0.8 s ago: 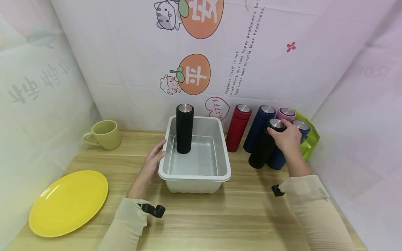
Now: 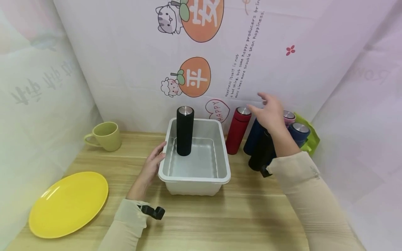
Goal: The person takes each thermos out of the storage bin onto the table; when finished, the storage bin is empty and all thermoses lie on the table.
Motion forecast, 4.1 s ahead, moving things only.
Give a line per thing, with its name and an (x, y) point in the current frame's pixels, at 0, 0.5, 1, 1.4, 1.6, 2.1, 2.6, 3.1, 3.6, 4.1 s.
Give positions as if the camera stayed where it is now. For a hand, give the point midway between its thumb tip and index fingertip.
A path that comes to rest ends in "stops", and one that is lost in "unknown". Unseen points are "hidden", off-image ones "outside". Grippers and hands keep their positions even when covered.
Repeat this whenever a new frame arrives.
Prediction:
black thermos with silver lid: (185, 131) (185, 131) (185, 131) (185, 131) (185, 131) (185, 131) (191, 122) (207, 108) (233, 104) (248, 122)
right hand: (257, 98) (223, 94) (202, 102) (193, 106) (189, 109) (188, 111) (195, 99) (216, 78) (246, 71) (260, 93)

